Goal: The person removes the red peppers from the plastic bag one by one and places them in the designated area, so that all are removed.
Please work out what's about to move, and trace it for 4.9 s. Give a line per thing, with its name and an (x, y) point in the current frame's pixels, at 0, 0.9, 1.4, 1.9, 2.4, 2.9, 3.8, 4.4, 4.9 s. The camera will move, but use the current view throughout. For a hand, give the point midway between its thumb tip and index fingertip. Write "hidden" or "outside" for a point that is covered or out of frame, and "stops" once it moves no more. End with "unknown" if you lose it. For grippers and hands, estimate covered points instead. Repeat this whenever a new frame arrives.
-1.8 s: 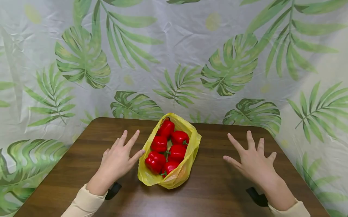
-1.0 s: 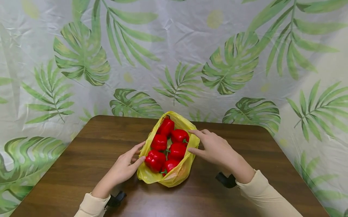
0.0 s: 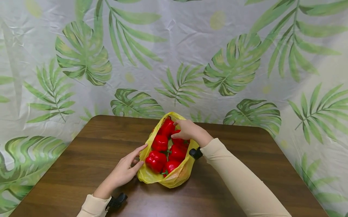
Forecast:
red bell pepper: (178, 138) (178, 137) (179, 139) (178, 138) (178, 138) (177, 137) (177, 134) (178, 130) (188, 127)
right hand: (175, 130) (177, 134) (177, 134) (178, 136) (178, 136) (177, 134) (177, 128) (180, 125) (190, 122)

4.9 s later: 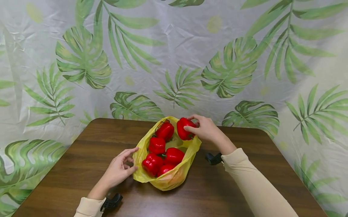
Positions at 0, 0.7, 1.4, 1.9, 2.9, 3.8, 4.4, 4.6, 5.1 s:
red bell pepper: (186, 128) (202, 127) (215, 135) (220, 142) stops
right hand: (188, 123) (204, 122) (217, 129) (221, 136) (221, 139) (220, 139) (220, 136) (219, 133) (214, 128)

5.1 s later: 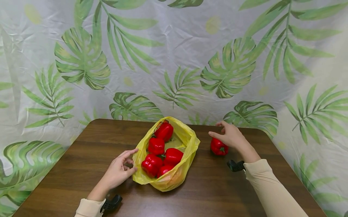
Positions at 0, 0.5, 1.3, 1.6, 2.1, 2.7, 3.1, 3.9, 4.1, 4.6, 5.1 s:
red bell pepper: (173, 157) (173, 157) (173, 157) (173, 157) (173, 157) (174, 156) (173, 156) (171, 153) (171, 151) (171, 147) (177, 141)
right hand: (214, 128) (206, 127) (187, 133) (179, 137) (170, 144) (169, 154) (170, 155) (168, 150) (168, 147) (169, 142) (177, 135)

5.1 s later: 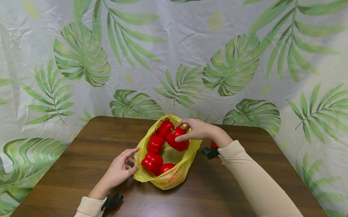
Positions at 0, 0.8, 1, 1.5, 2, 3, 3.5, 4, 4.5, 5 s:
red bell pepper: (178, 139) (198, 130) (205, 129) (222, 128) (236, 131) (240, 144) stops
right hand: (178, 134) (200, 123) (207, 122) (226, 121) (241, 125) (246, 137) (243, 138) (245, 136) (247, 136) (249, 125)

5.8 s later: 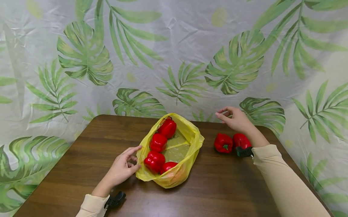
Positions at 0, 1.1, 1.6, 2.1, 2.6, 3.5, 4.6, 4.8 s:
right hand: (218, 114) (159, 144) (150, 156) (150, 160) (150, 162) (155, 157) (158, 153) (159, 152)

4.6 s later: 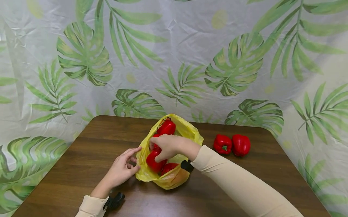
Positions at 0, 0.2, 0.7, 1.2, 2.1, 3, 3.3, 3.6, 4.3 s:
red bell pepper: (156, 160) (157, 158) (160, 155) (163, 152) (179, 139) (212, 133) (227, 132) (238, 134) (256, 139)
right hand: (157, 154) (158, 153) (164, 149) (168, 147) (186, 134) (220, 129) (236, 129) (247, 132) (265, 139)

